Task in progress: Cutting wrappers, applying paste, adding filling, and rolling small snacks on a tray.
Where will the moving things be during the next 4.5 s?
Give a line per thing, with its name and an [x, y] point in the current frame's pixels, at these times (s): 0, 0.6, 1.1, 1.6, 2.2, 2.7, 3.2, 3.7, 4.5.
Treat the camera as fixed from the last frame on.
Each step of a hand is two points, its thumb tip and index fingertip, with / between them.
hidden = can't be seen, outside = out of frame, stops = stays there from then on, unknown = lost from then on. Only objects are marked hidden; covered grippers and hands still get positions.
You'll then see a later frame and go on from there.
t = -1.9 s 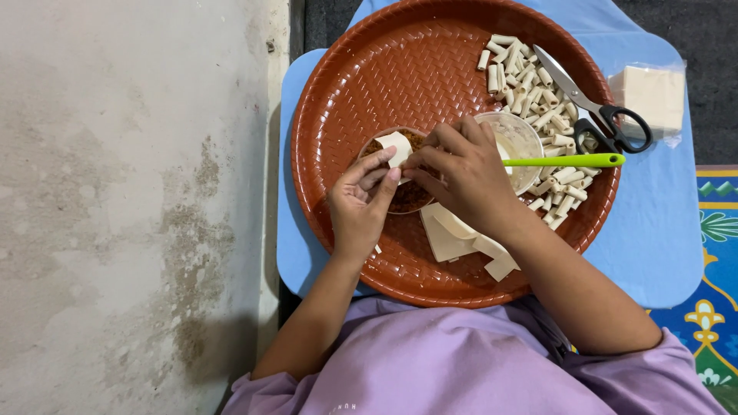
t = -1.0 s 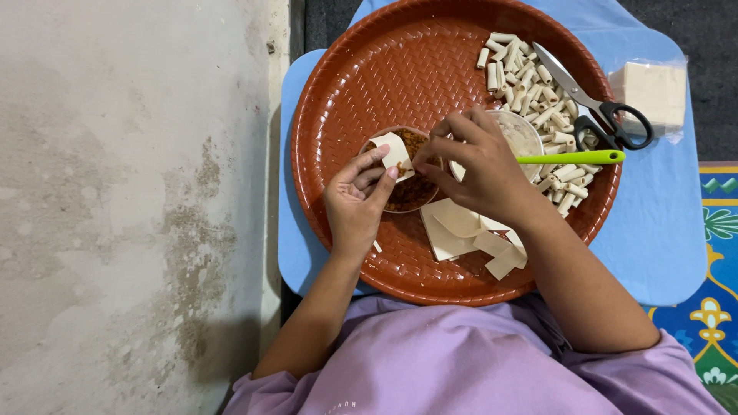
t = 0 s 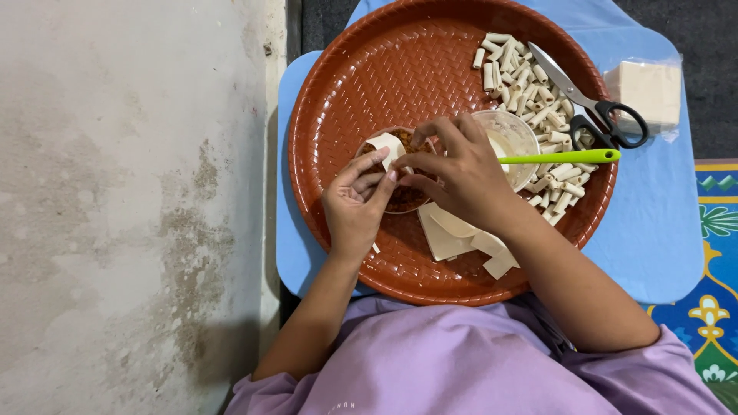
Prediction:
right hand: [402, 176]/[403, 161] [406, 170]/[407, 168] [404, 173]/[410, 170] [403, 166]/[408, 167] [406, 171]/[409, 165] [402, 160]/[414, 176] [406, 155]/[411, 168] [402, 162]/[412, 173] [403, 161]/[409, 169]

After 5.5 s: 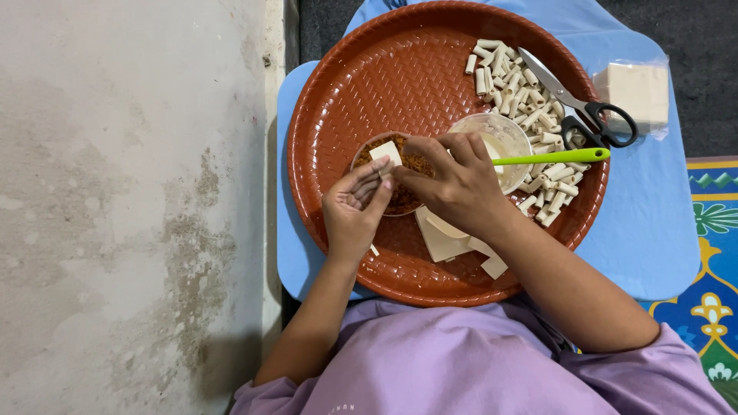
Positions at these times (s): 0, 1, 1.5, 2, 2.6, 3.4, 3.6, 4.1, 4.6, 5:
small cream pastry wrapper (filled roll): [386, 156] [386, 162] [383, 166] [380, 165] [384, 164] [388, 171] [386, 170] [390, 173] [397, 176] [392, 172]
left hand: [392, 180]/[385, 157] [379, 177]/[355, 145] [377, 174]/[347, 148] [372, 172]/[346, 151] [381, 173]/[351, 149] [381, 174]/[357, 153] [377, 174]/[356, 154] [380, 175]/[355, 154] [388, 179]/[344, 152] [387, 175]/[344, 152]
right hand: [401, 160]/[409, 169] [398, 163]/[403, 172] [403, 167]/[409, 163] [411, 155]/[405, 159] [395, 171]/[391, 165] [401, 169]/[410, 167] [402, 163]/[408, 164] [410, 179]/[388, 157] [396, 187]/[390, 163] [423, 164]/[438, 114]

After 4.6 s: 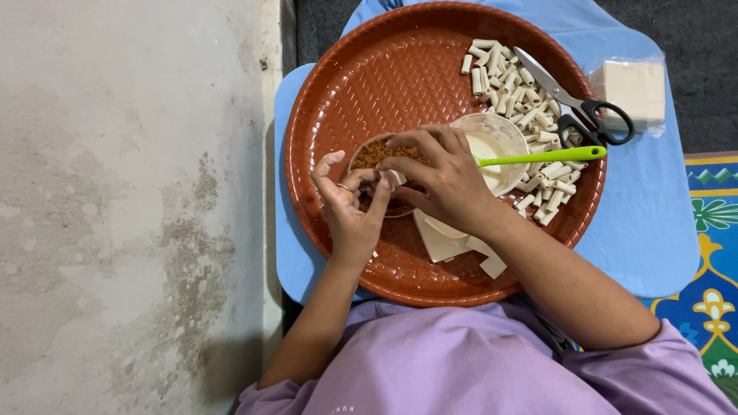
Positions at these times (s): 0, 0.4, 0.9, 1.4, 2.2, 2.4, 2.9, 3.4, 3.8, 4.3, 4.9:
small cream pastry wrapper (filled roll): [393, 178] [388, 173] [422, 162] [447, 158] [446, 155] stops
green silicone brush: [537, 157] [537, 157] [517, 154] [541, 174] [538, 195] [541, 197] [552, 197] [541, 193] [540, 196] [544, 201] [554, 197]
left hand: [384, 181]/[339, 154] [383, 177]/[339, 155] [421, 168]/[406, 141] [442, 160]/[427, 139] [447, 158]/[439, 135] [447, 158]/[437, 134] [449, 160]/[439, 135] [450, 162]/[442, 135] [451, 162]/[440, 133] stops
right hand: [392, 188]/[385, 165] [418, 165]/[432, 115] [535, 157]/[552, 133] [545, 175]/[526, 173] [540, 212]/[531, 195] [543, 211]/[531, 197] [562, 207]/[543, 192] [548, 206]/[535, 191] [550, 210]/[534, 196] [549, 204]/[535, 198] [568, 209]/[547, 195]

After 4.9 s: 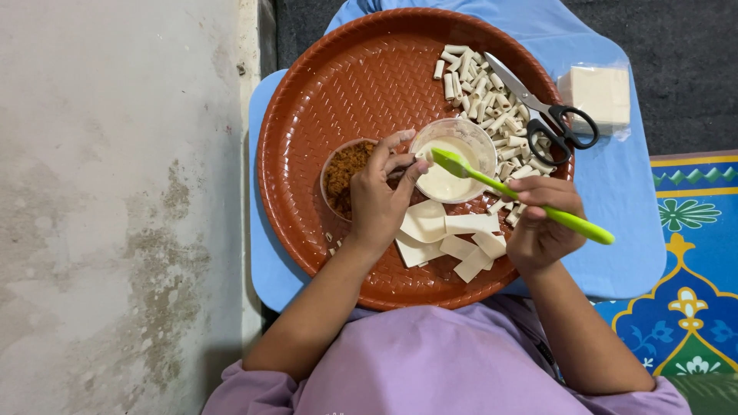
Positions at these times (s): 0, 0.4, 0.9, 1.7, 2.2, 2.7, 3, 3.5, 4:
small cream pastry wrapper (filled roll): [423, 156] [426, 155] [428, 158] [423, 167] [425, 172] [425, 168] [425, 169] [435, 166] [437, 169]
green silicone brush: [521, 197] [522, 196] [536, 196] [504, 154] stops
left hand: [424, 161]/[409, 131] [424, 164]/[411, 135] [430, 167]/[423, 147] [426, 171]/[419, 142] [431, 173]/[433, 149] [428, 172]/[427, 145] [429, 172]/[428, 145] [433, 172]/[414, 140] [430, 174]/[411, 142]
right hand: [535, 210]/[517, 195] [540, 210]/[520, 196] [556, 202]/[532, 189] [507, 146]/[604, 119] [474, 167]/[451, 158] [482, 171]/[448, 151] [476, 173]/[445, 155] [446, 172]/[443, 181] [446, 169]/[447, 180]

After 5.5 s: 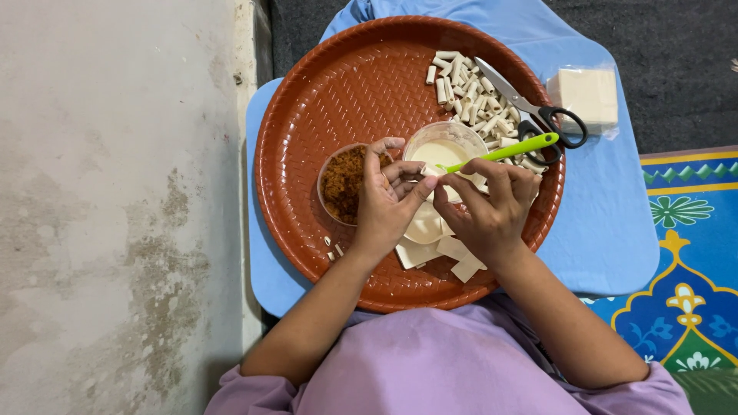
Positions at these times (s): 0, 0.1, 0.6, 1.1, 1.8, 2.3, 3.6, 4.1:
right hand: [446, 177]/[444, 182] [445, 177]/[445, 181] [446, 176]/[445, 183] [445, 178]/[445, 179] [432, 182]/[446, 165] [432, 182]/[445, 175] [436, 185]/[449, 160] [441, 184]/[456, 154]

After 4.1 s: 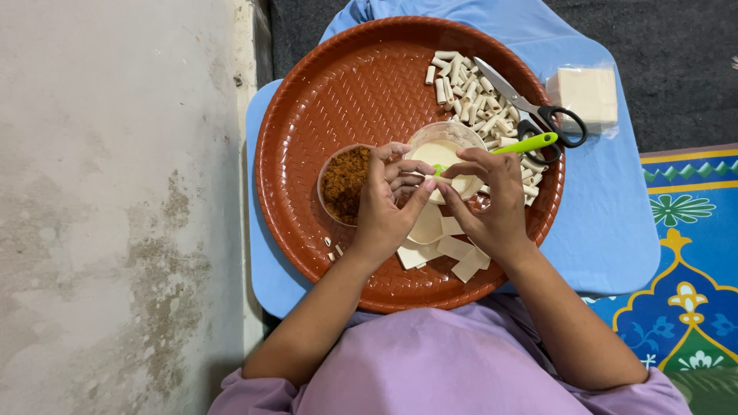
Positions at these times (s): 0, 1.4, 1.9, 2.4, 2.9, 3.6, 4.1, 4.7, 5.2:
small cream pastry wrapper (filled roll): [438, 180] [439, 182] [440, 183] [443, 185] [604, 165] hidden hidden hidden hidden
cream pastry wrapper strip: [423, 228] [423, 228] [423, 228] [423, 228] [423, 228] [429, 220] [375, 188] [322, 175] [324, 172]
left hand: [432, 181]/[407, 148] [432, 184]/[405, 148] [427, 182]/[397, 148] [429, 186]/[402, 148] [425, 211]/[430, 187] [429, 231]/[423, 223] [366, 182]/[366, 177] [325, 178]/[319, 171] [327, 181]/[319, 171]
right hand: [441, 183]/[456, 153] [437, 193]/[457, 150] [449, 190]/[464, 155] [443, 188]/[473, 150] [606, 173]/[697, 167] [566, 174]/[626, 157] [472, 173]/[504, 153] [367, 190]/[373, 179] [366, 188]/[372, 183]

